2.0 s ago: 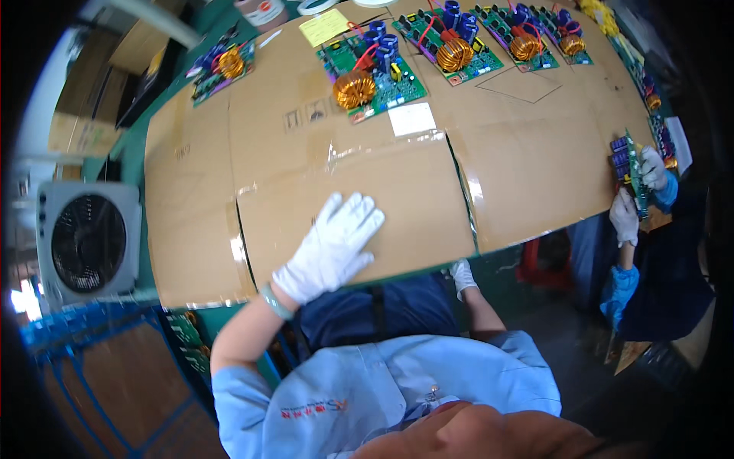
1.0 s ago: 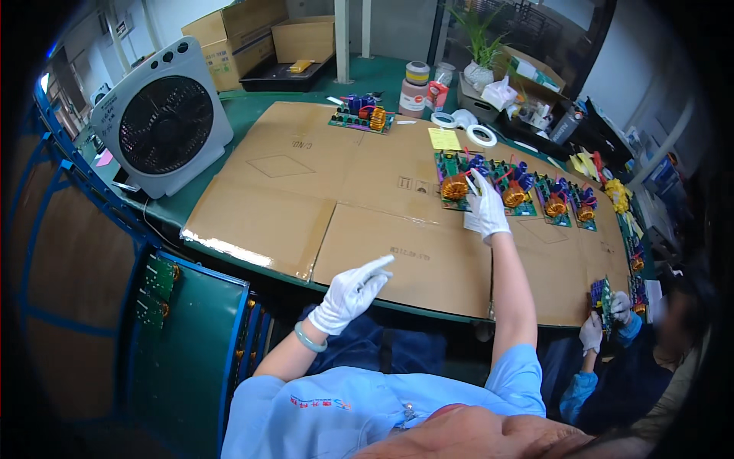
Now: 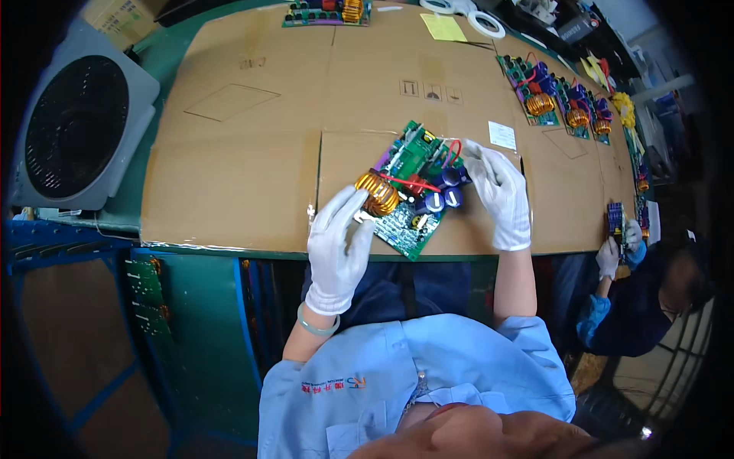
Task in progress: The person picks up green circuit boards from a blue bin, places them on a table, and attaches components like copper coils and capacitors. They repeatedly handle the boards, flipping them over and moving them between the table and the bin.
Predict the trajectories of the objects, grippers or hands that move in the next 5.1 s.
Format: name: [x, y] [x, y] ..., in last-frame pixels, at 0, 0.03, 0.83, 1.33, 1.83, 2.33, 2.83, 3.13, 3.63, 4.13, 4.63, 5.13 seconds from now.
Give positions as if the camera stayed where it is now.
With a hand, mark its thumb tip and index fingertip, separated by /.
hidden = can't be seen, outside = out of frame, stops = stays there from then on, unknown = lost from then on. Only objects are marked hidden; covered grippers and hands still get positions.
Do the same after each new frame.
green circuit board with copper coil and blue capacitors: [413, 189] [415, 191] [406, 211] [414, 211] [407, 213] [406, 215] [409, 215] [401, 216] [416, 237] stops
metal tweezers: hidden hidden [463, 242] [495, 239] [490, 237] [494, 239] [510, 231] [504, 189] [406, 161] [405, 161] [436, 156] [429, 160]
left hand: [368, 222]/[359, 196] [373, 220]/[362, 190] [414, 231]/[406, 218] [389, 226]/[396, 218] [360, 234]/[364, 223] [368, 237]/[373, 229] [368, 215]/[366, 190] [386, 208]/[394, 163] [398, 224]/[372, 178] stops
right hand: [467, 164]/[471, 143] [463, 168]/[466, 148] [455, 242]/[454, 212] [476, 244]/[469, 230] [474, 241]/[466, 227] [478, 236]/[461, 235] [490, 228]/[481, 212] [476, 191]/[469, 181] [403, 196]/[415, 179] [399, 195]/[413, 178] [421, 187]/[421, 175] [425, 187]/[423, 179]

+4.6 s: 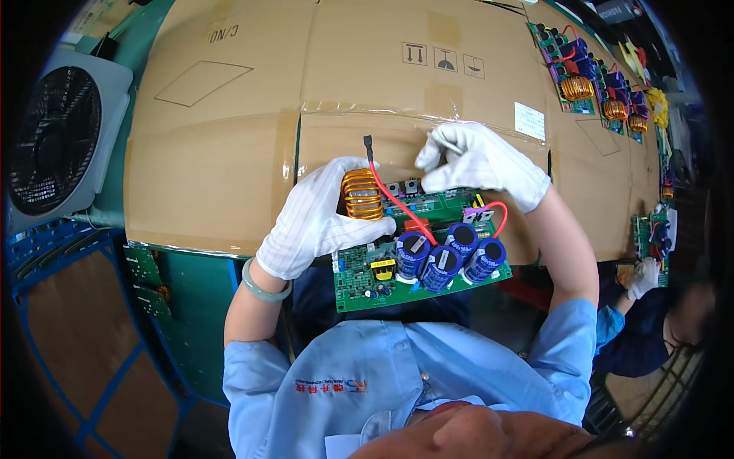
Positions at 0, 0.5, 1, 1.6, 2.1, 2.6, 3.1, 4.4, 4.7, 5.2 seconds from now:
green circuit board with copper coil and blue capacitors: [417, 236] [416, 239] [418, 239] [420, 239] [420, 236] [416, 237] [412, 242] [399, 221] [396, 216] [391, 214]
metal tweezers: [447, 145] [438, 150] [477, 161] [470, 147] [477, 134] [507, 163] [467, 182] [474, 167] [481, 144] [520, 161]
left hand: [394, 228]/[367, 170] [390, 229]/[364, 170] [388, 229]/[365, 170] [384, 228]/[362, 173] [382, 227]/[361, 173] [373, 227]/[360, 172] [374, 230]/[358, 173] [360, 203]/[348, 160] [363, 197]/[351, 160] [354, 199]/[358, 159]
right hand: [425, 184]/[427, 167] [430, 184]/[429, 172] [460, 188]/[457, 173] [453, 174]/[449, 163] [457, 140]/[447, 138] [477, 183]/[469, 164] [456, 224]/[455, 195] [466, 202]/[458, 186] [464, 168]/[458, 178] [499, 171]/[486, 168]

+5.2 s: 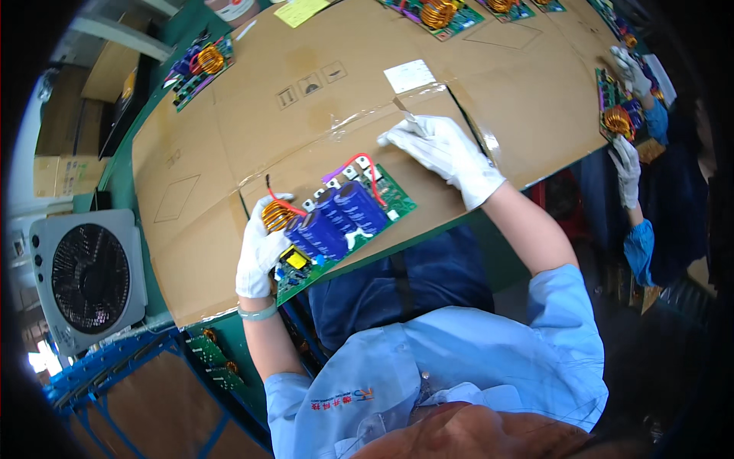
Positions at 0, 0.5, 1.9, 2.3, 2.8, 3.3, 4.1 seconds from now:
green circuit board with copper coil and blue capacitors: [334, 225] [310, 214] [353, 236] [352, 233] [354, 230] [358, 230] [335, 226]
metal tweezers: [408, 117] [438, 135] hidden hidden hidden hidden hidden
left hand: [295, 229]/[288, 198] [286, 230]/[253, 224] [344, 250]/[308, 196] [328, 228]/[308, 195] [314, 238]/[299, 197] [249, 254]/[277, 245] [290, 265]/[272, 223]
right hand: [389, 139]/[387, 143] [411, 142]/[394, 142] [400, 255]/[379, 183] [395, 247]/[377, 177] [399, 233]/[385, 166] [399, 241]/[387, 169] [385, 201]/[373, 160]

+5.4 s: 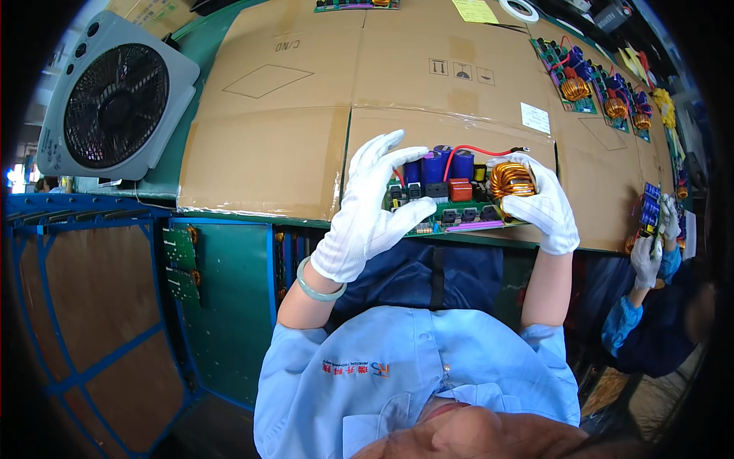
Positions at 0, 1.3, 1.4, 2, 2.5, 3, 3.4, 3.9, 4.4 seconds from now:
green circuit board with copper coil and blue capacitors: [455, 193] [457, 194] [456, 196] [459, 196] [464, 196] [483, 193] [470, 205] [456, 205] [456, 204]
left hand: [427, 207]/[423, 153] [389, 196]/[390, 170] [390, 200]/[395, 181] [430, 217]/[420, 197] [462, 217]/[435, 198] [487, 218]/[467, 187] [467, 190]/[458, 171] [384, 219]/[400, 208] [393, 208]/[412, 210]

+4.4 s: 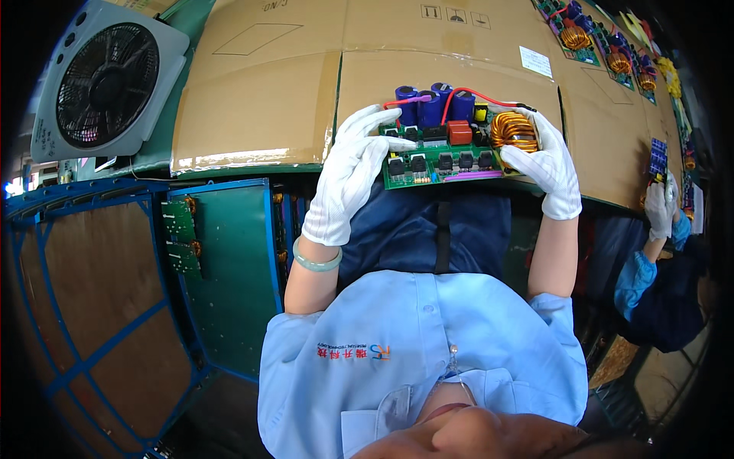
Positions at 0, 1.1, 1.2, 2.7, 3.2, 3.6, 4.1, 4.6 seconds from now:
green circuit board with copper coil and blue capacitors: [454, 139] [453, 137] [453, 137] [454, 136] [456, 135] [454, 136] [453, 128] [488, 110]
left hand: [386, 141]/[407, 146] [376, 155]/[385, 144] [376, 155]/[385, 144] [412, 200]/[395, 149] [419, 199]/[399, 143] [413, 192]/[402, 146] [412, 178]/[408, 147] [429, 178]/[418, 141]
right hand: [494, 152]/[508, 112] [500, 143]/[511, 105] [500, 142]/[511, 105] [502, 142]/[513, 106] [500, 142]/[510, 104] [501, 140]/[510, 106] [511, 131]/[515, 100] [548, 95]/[548, 83]

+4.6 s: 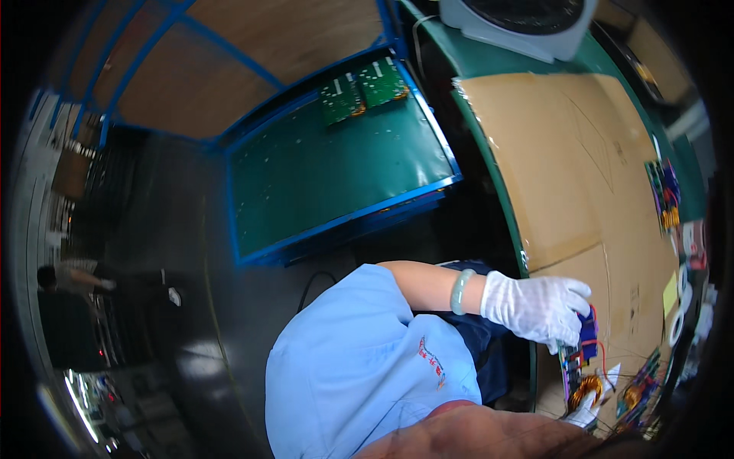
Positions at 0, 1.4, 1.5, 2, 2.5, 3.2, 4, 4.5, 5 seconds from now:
metal tweezers: [608, 381] [562, 364] [561, 364] [561, 369] [553, 349] [535, 311] [560, 320] [566, 342] [552, 329]
left hand: [547, 355]/[571, 341] [550, 292]/[576, 290] [554, 289]/[578, 287] [561, 301]/[577, 290] [575, 281]/[614, 261] [575, 351]/[612, 317] [580, 361]/[622, 316] [579, 365]/[622, 309] unknown
right hand: [593, 390]/[600, 386] [551, 354]/[579, 361] [552, 353]/[580, 361] [552, 355]/[581, 365] [544, 364]/[555, 369] [530, 311]/[539, 311] [552, 314]/[566, 319] [568, 332]/[576, 335] [558, 317]/[577, 319]

